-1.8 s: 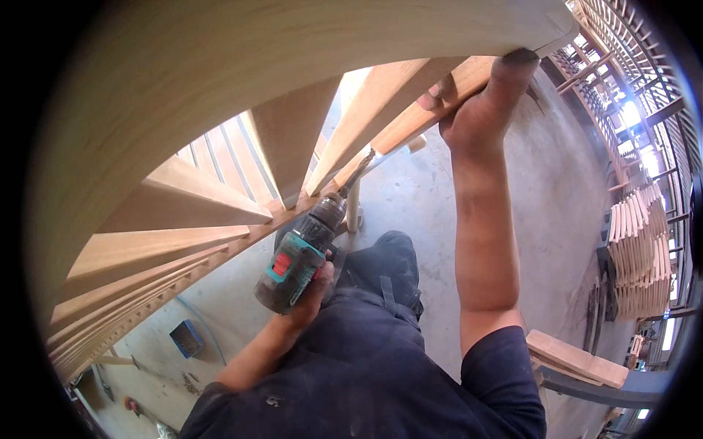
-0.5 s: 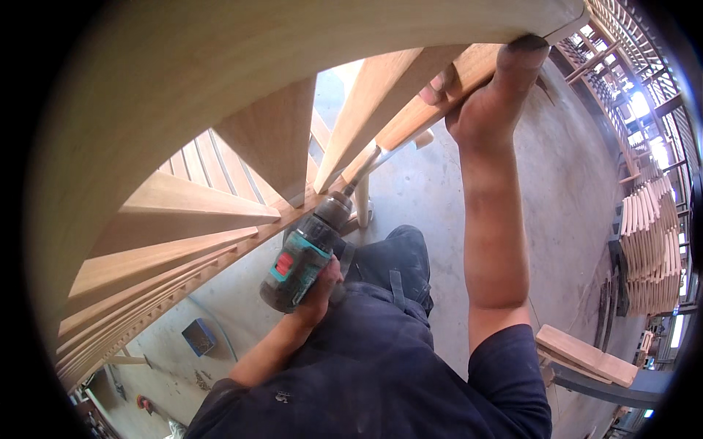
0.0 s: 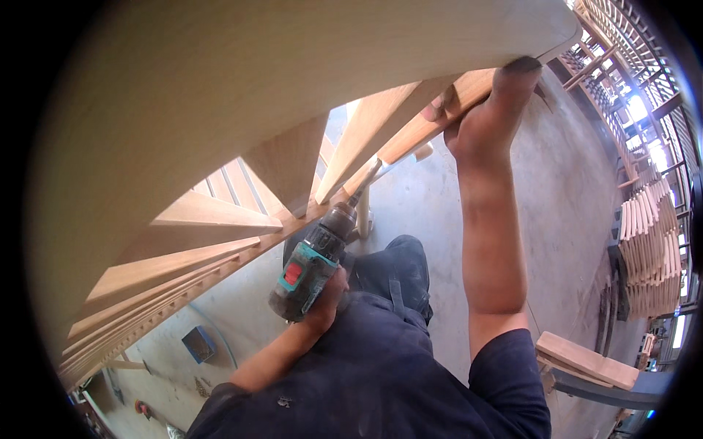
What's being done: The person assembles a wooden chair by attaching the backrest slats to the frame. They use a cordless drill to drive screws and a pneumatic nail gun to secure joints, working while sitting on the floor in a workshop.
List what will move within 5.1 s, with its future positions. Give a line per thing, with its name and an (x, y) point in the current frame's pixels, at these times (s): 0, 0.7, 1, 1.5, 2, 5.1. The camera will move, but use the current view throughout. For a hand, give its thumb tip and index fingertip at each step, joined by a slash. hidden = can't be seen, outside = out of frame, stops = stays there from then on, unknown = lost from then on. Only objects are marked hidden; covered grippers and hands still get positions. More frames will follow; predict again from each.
teal and black cordless drill: (312, 267) (309, 262) (296, 267) (301, 268) (302, 267) (313, 262)
left hand: (341, 270)/(341, 271) (345, 270)/(344, 276) (334, 271)/(334, 269) (322, 280)/(326, 271) (319, 279)/(325, 277) (331, 276)/(340, 274)
right hand: (517, 55)/(457, 51) (505, 63)/(442, 62) (484, 67)/(420, 40) (525, 134)/(399, 105) (524, 131)/(395, 106) (504, 126)/(388, 97)

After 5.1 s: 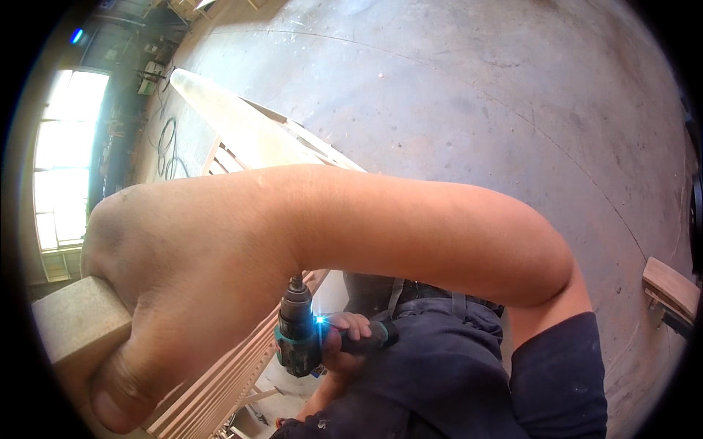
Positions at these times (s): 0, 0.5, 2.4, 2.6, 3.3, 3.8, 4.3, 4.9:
teal and black cordless drill: (300, 338) (299, 339) (406, 362) hidden hidden hidden hidden hidden
metal screw: hidden hidden hidden hidden hidden (336, 324) (319, 292) (294, 239)
left hand: (331, 335)/(345, 326) (328, 335)/(338, 316) (335, 362)/(337, 362) (319, 351)/(321, 350) (319, 347)/(320, 348) (333, 328)/(328, 318) (319, 237)/(316, 218) (291, 247)/(292, 230)
right hand: (153, 400)/(155, 334) (154, 417)/(153, 326) (348, 75)/(378, 59) (329, 89)/(360, 67) (313, 126)/(342, 103) (335, 134)/(351, 120) (345, 126)/(336, 129) (322, 170)/(309, 164)

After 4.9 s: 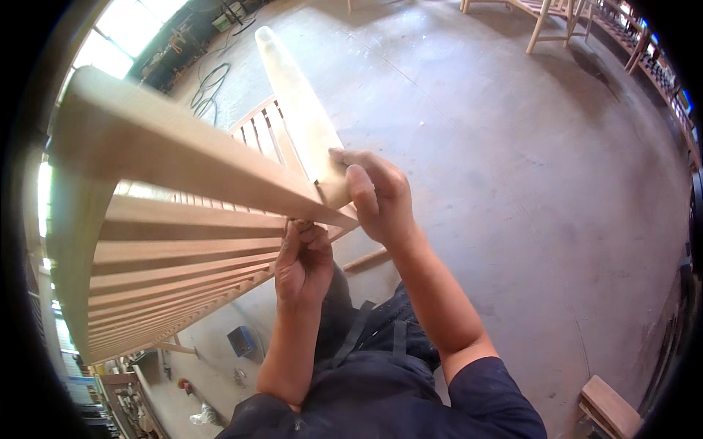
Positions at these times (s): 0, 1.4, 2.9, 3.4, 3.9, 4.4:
left hand: (286, 226)/(294, 212) (292, 242)/(296, 231) (306, 266)/(305, 247) (284, 251)/(290, 234) (293, 249)/(297, 236) (305, 258)/(299, 244)
right hand: (353, 169)/(343, 159) (348, 190)/(337, 168) (343, 169)/(313, 175) (341, 166)/(309, 176) (344, 173)/(312, 171) (346, 178)/(314, 184)

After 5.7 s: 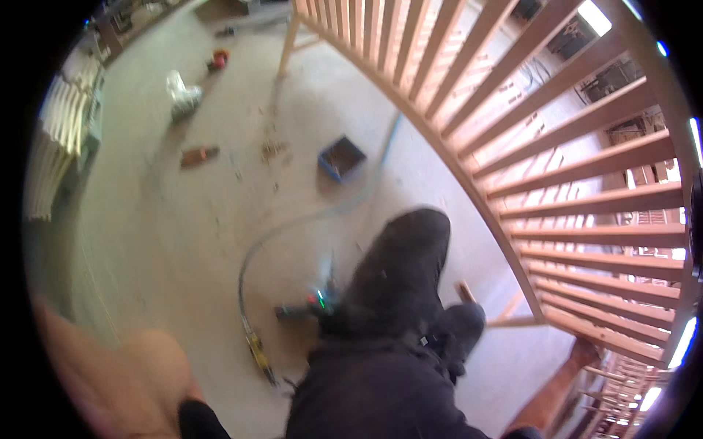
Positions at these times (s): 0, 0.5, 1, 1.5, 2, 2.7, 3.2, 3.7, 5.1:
yellow pneumatic angle driver with air hose: (259, 353) (259, 353) (259, 353) (260, 359) (309, 369) (540, 350) (577, 376) (568, 369) (550, 378)
left hand: (224, 416)/(219, 413) (204, 320)/(199, 302) (218, 385)/(204, 383) (264, 364)/(268, 357) (246, 335)/(246, 333) (439, 321)/(416, 275) (556, 379)/(539, 371) (582, 404)/(586, 386) (581, 356)/(578, 359)
right hand: (605, 348)/(608, 318) (603, 331)/(598, 318) (605, 338)/(602, 324) (610, 339)/(606, 323) (601, 339)/(602, 322) (597, 347)/(599, 322) (555, 371)/(560, 351) (517, 363)/(529, 362) (535, 391)/(552, 393)

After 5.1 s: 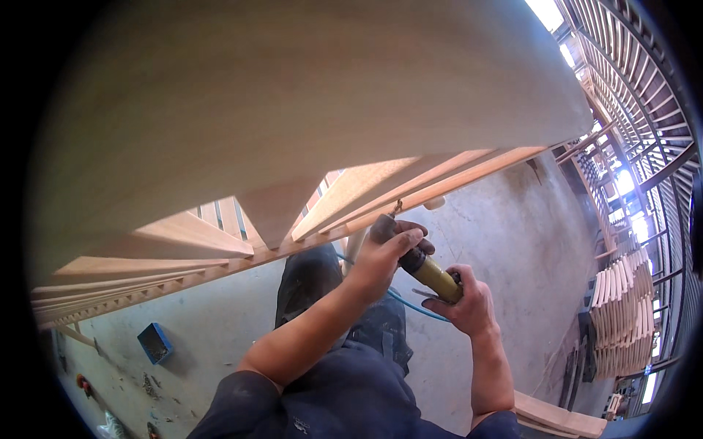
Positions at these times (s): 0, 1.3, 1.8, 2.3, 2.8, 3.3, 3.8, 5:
yellow pneumatic angle driver with air hose: (426, 270) (416, 270) (388, 280) (409, 274) (400, 274) (403, 274) (411, 271) (399, 275)
left hand: (414, 233)/(421, 231) (371, 212)/(383, 183) (315, 222)/(322, 199) (375, 249)/(372, 224) (346, 234)/(335, 204) (352, 245)/(347, 217) (370, 238)/(367, 219) (344, 240)/(342, 216)
right hand: (426, 303)/(451, 274) (414, 303)/(436, 269) (411, 307)/(428, 287) (422, 299)/(434, 285) (420, 299)/(440, 286) (421, 305)/(441, 280) (448, 280)/(446, 280) (415, 306)/(430, 273)

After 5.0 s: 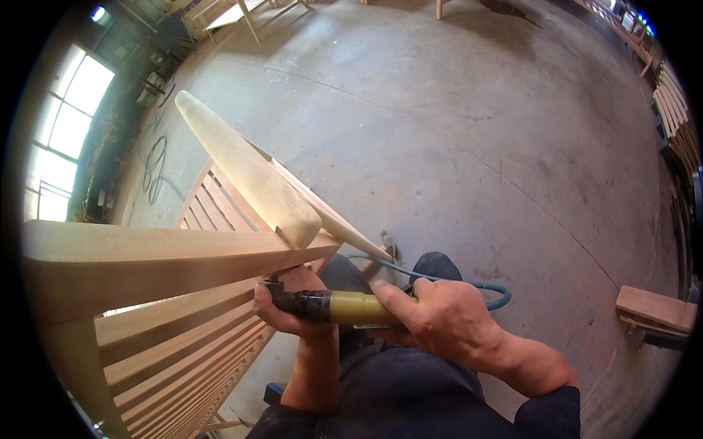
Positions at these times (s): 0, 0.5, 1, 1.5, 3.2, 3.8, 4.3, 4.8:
left hand: (279, 304)/(266, 284) (303, 294)/(271, 279) (300, 292)/(268, 275) (304, 286)/(271, 277) (268, 299)/(262, 273) (265, 291)/(252, 274) (287, 288)/(259, 273) (274, 293)/(252, 272)
right hand: (385, 333)/(387, 288) (388, 329)/(396, 295) (388, 331)/(401, 296) (401, 284)/(418, 279) (377, 338)/(383, 299) (372, 335)/(378, 301) stops

